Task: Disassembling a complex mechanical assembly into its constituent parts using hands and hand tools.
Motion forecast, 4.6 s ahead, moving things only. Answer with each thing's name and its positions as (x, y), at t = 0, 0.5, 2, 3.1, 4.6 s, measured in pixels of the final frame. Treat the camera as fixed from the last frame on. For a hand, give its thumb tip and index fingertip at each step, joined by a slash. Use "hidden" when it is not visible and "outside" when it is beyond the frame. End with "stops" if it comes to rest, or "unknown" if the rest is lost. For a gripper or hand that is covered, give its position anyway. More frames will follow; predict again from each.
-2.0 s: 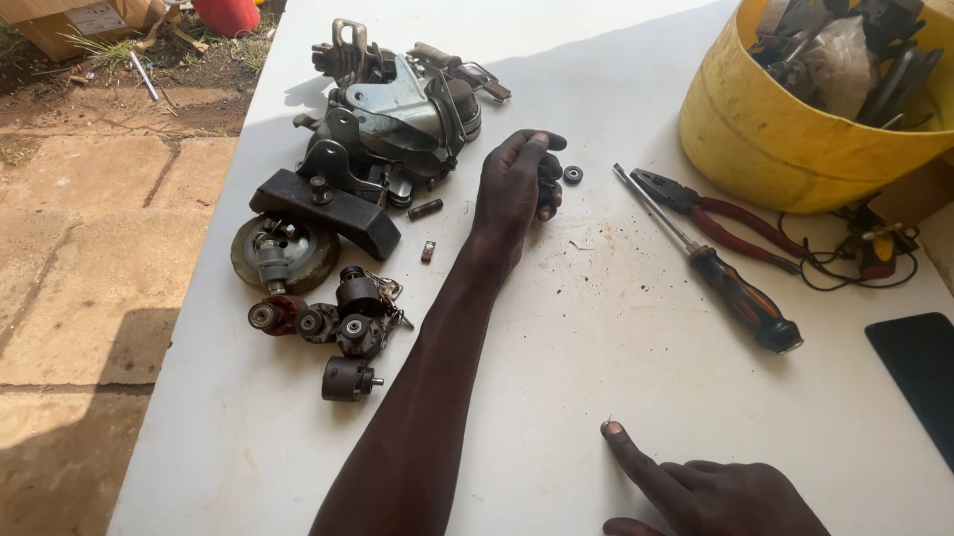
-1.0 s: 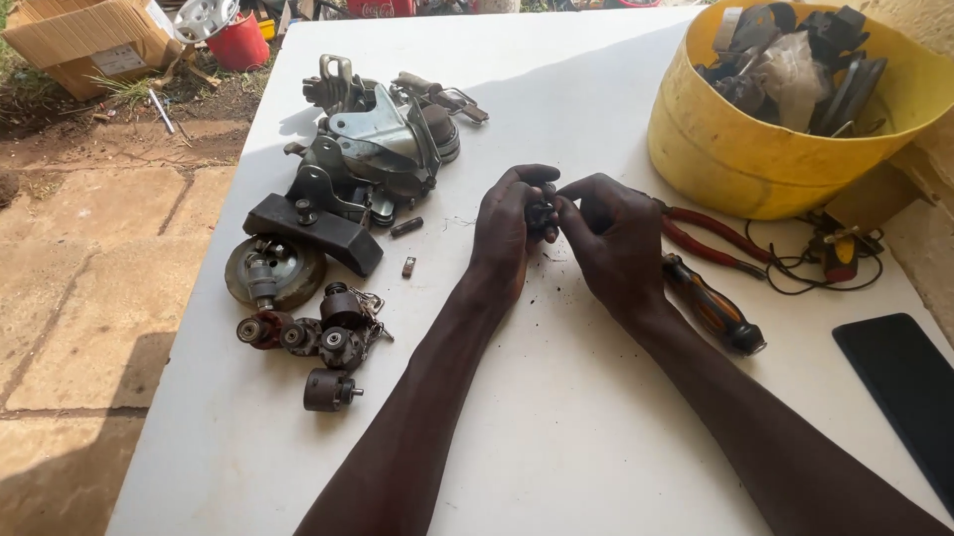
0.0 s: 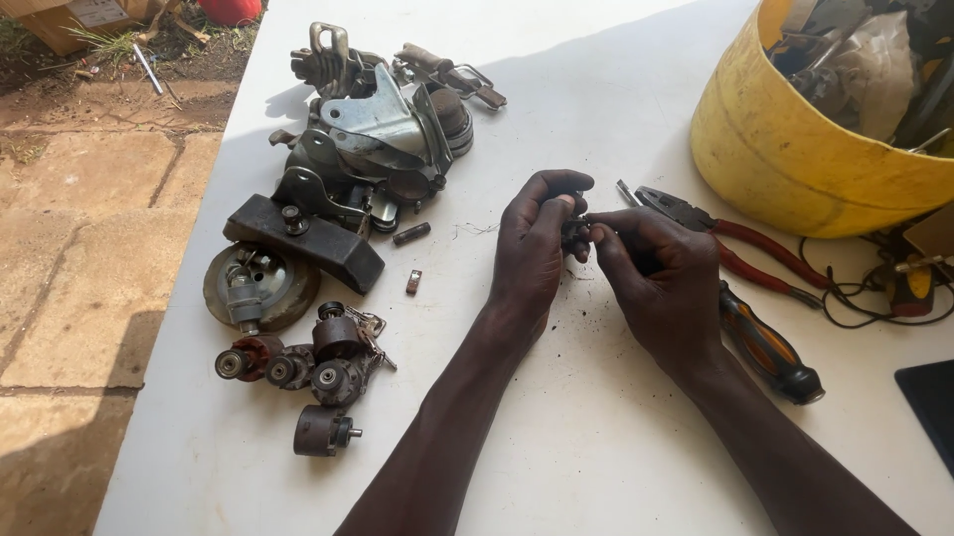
left hand: (569, 204)/(591, 180) (579, 210)/(601, 188) (569, 217)/(601, 194) (574, 231)/(598, 218) (568, 226)/(584, 224)
right hand: (599, 228)/(581, 219) (596, 236)/(595, 217) (601, 236)/(600, 208) (589, 249)/(590, 237) (578, 253)/(574, 270)

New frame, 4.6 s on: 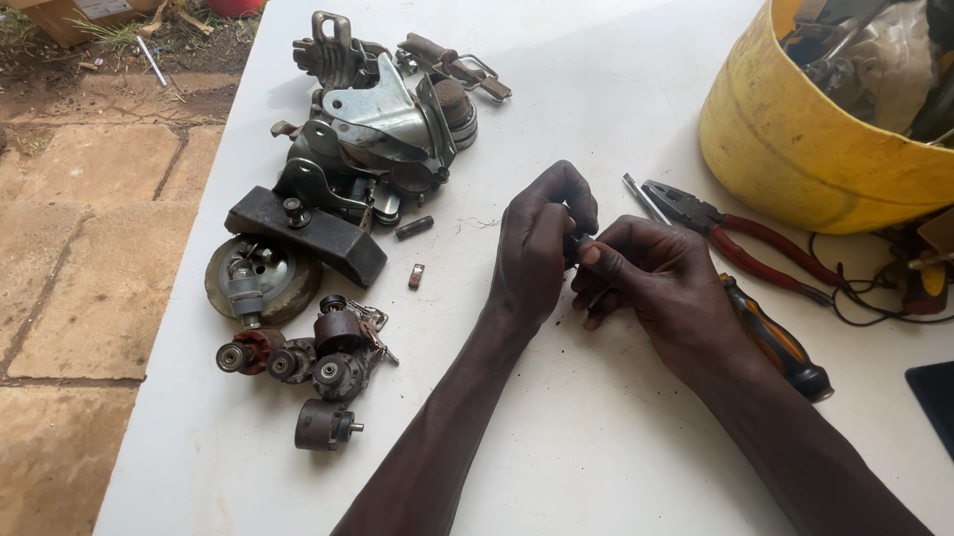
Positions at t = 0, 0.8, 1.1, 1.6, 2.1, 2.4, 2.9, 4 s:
small dark motor rotor assembly: (574, 243) (573, 228) (568, 219) (553, 209) (549, 203) (543, 201) (583, 222) (575, 235)
left hand: (571, 222)/(587, 220) (578, 184)/(585, 191) (616, 205)/(597, 189) (610, 201)/(588, 189) (599, 186)/(579, 171) (584, 205)/(570, 176) (628, 245)/(620, 194) (575, 194)/(604, 189)
right hand: (582, 250)/(577, 267) (615, 212)/(592, 253) (618, 211)/(593, 235) (627, 218)/(600, 201) (630, 217)/(602, 201) (629, 216)/(601, 200) (628, 212)/(607, 211) (588, 253)/(589, 211)

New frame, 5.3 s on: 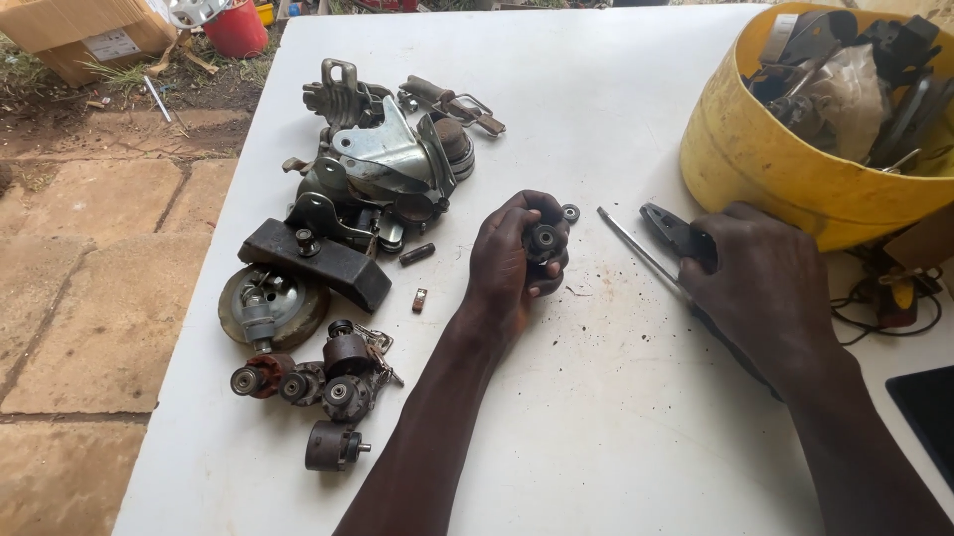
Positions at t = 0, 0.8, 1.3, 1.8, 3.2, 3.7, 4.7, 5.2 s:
small dark motor rotor assembly: (544, 243) (538, 234) (532, 247) (535, 250) (538, 243) (590, 246) (566, 237) (545, 224)
red-handled pliers: (701, 250) (632, 223) (578, 247) (587, 249) (696, 259) (690, 317) stops
left hand: (539, 222)/(555, 219) (525, 204)/(550, 206) (524, 220)/(536, 218) (508, 204)/(532, 221) (540, 211)/(545, 213) (558, 200)/(587, 215) (542, 205)/(576, 203) (525, 197)/(557, 203)
right hand: (689, 259)/(694, 245) (643, 271)/(659, 246) (619, 257)/(619, 253) (644, 261)/(619, 246) (733, 295)/(754, 296) (566, 258)/(561, 243) (559, 253)/(571, 227) (574, 241)/(590, 221)

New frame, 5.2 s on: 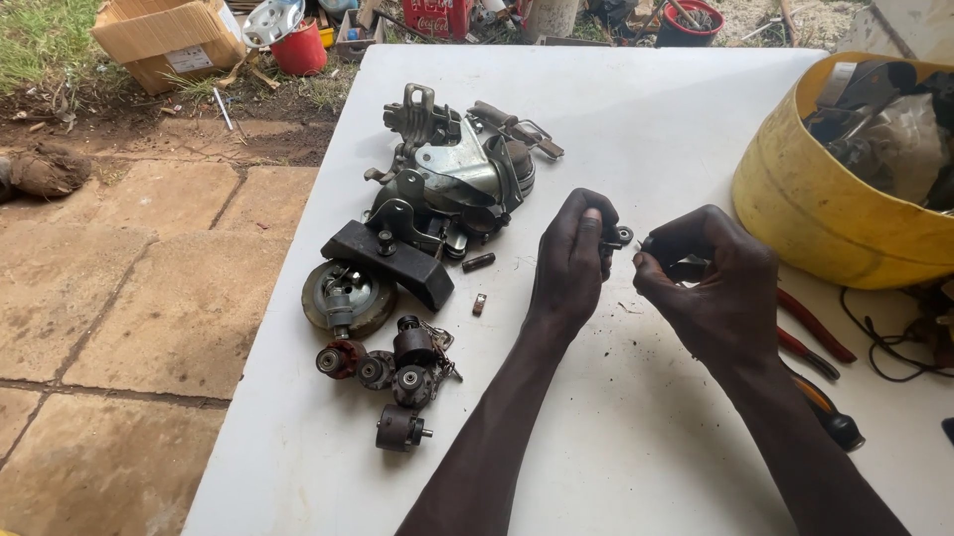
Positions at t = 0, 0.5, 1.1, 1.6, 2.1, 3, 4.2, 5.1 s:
small dark motor rotor assembly: (607, 240) (570, 236) (597, 244) (599, 252) (605, 255) (579, 237) stops
red-handled pliers: (790, 320) (790, 320) (790, 320) (790, 320) (790, 320) (790, 320) hidden (775, 270)
left hand: (590, 214)/(619, 222) (548, 195)/(579, 206) (582, 213)/(611, 219) (585, 214)/(610, 224) (589, 216)/(613, 232) (623, 234)/(605, 230) (593, 200)/(600, 197) (576, 194)/(605, 208)
right hand: (636, 257)/(652, 239) (641, 236)/(641, 211) (601, 259)/(609, 237) (603, 265)/(606, 245) (605, 268)/(613, 251) (636, 255)/(629, 249) (669, 194)/(638, 167) (763, 323)/(781, 264)

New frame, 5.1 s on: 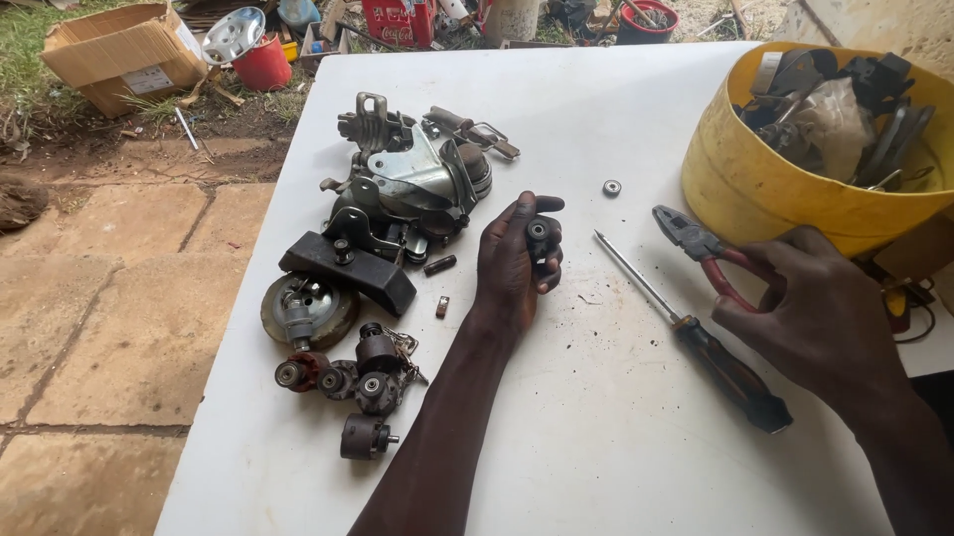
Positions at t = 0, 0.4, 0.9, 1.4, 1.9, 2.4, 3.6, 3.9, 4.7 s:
small dark motor rotor assembly: (541, 237) (547, 249) (553, 263) (553, 253) (563, 257) (601, 271) stops
red-handled pliers: (715, 255) (657, 287) (596, 291) (647, 266) (694, 266) (700, 273) stops
left hand: (528, 193)/(559, 206) (510, 191)/(571, 215) (515, 199)/(572, 222) (514, 199)/(571, 224) (532, 203)/(579, 227) (564, 211)/(595, 230) (572, 220)/(605, 249) stops
right hand: (715, 306)/(728, 249) (632, 325)/(658, 312) (602, 315)/(622, 300) (621, 300)/(663, 276) (685, 281)/(715, 271) (576, 286)/(581, 263) (581, 295)/(588, 270) stops

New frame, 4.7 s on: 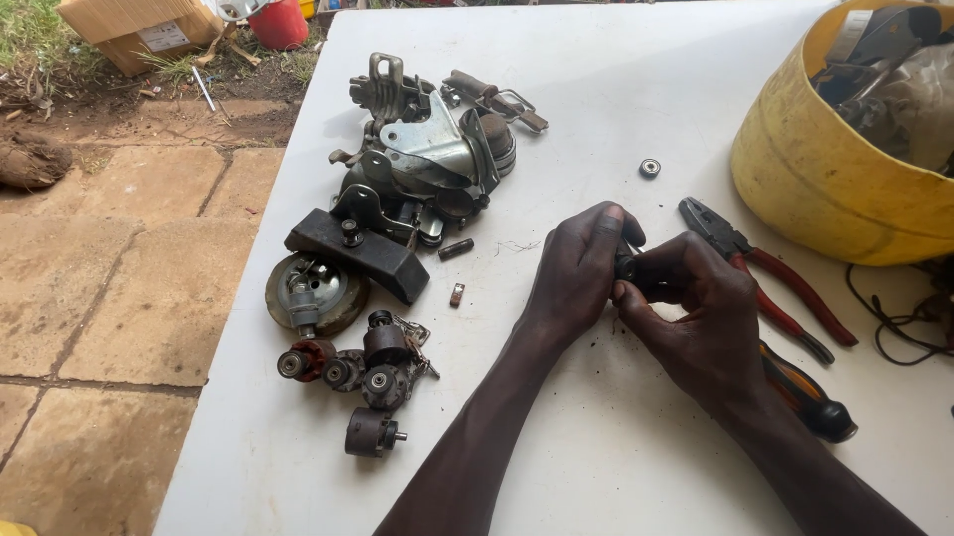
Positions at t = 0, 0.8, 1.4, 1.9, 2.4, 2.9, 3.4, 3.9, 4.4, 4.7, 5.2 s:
small dark motor rotor assembly: (635, 268) (653, 264) (438, 289) (351, 327) stops
small round metal bearing: (650, 168) (650, 168) (650, 168) (650, 168) (650, 168) (650, 168) (632, 178) (644, 176) stops
bunch of metal rotor parts: hidden hidden hidden hidden hidden hidden hidden hidden (873, 124) (897, 109) outside
left hand: (611, 204)/(643, 237) (626, 210)/(662, 191) (588, 184)/(636, 211) (595, 176)/(661, 198) (534, 149)/(624, 144) (493, 158)/(536, 139) (600, 201)/(621, 192) (597, 208)/(619, 203) (597, 214)/(616, 208) (597, 216)/(619, 214) (598, 216)/(620, 217)
right hand: (617, 286)/(628, 263) (619, 290)/(626, 243) (416, 342)/(388, 273) (359, 345)/(317, 332) (489, 308)/(453, 232) (683, 176)/(667, 147) (631, 195)/(619, 167) (877, 136)/(833, 100) (862, 153)/(888, 143) (883, 153)/(911, 92) outside

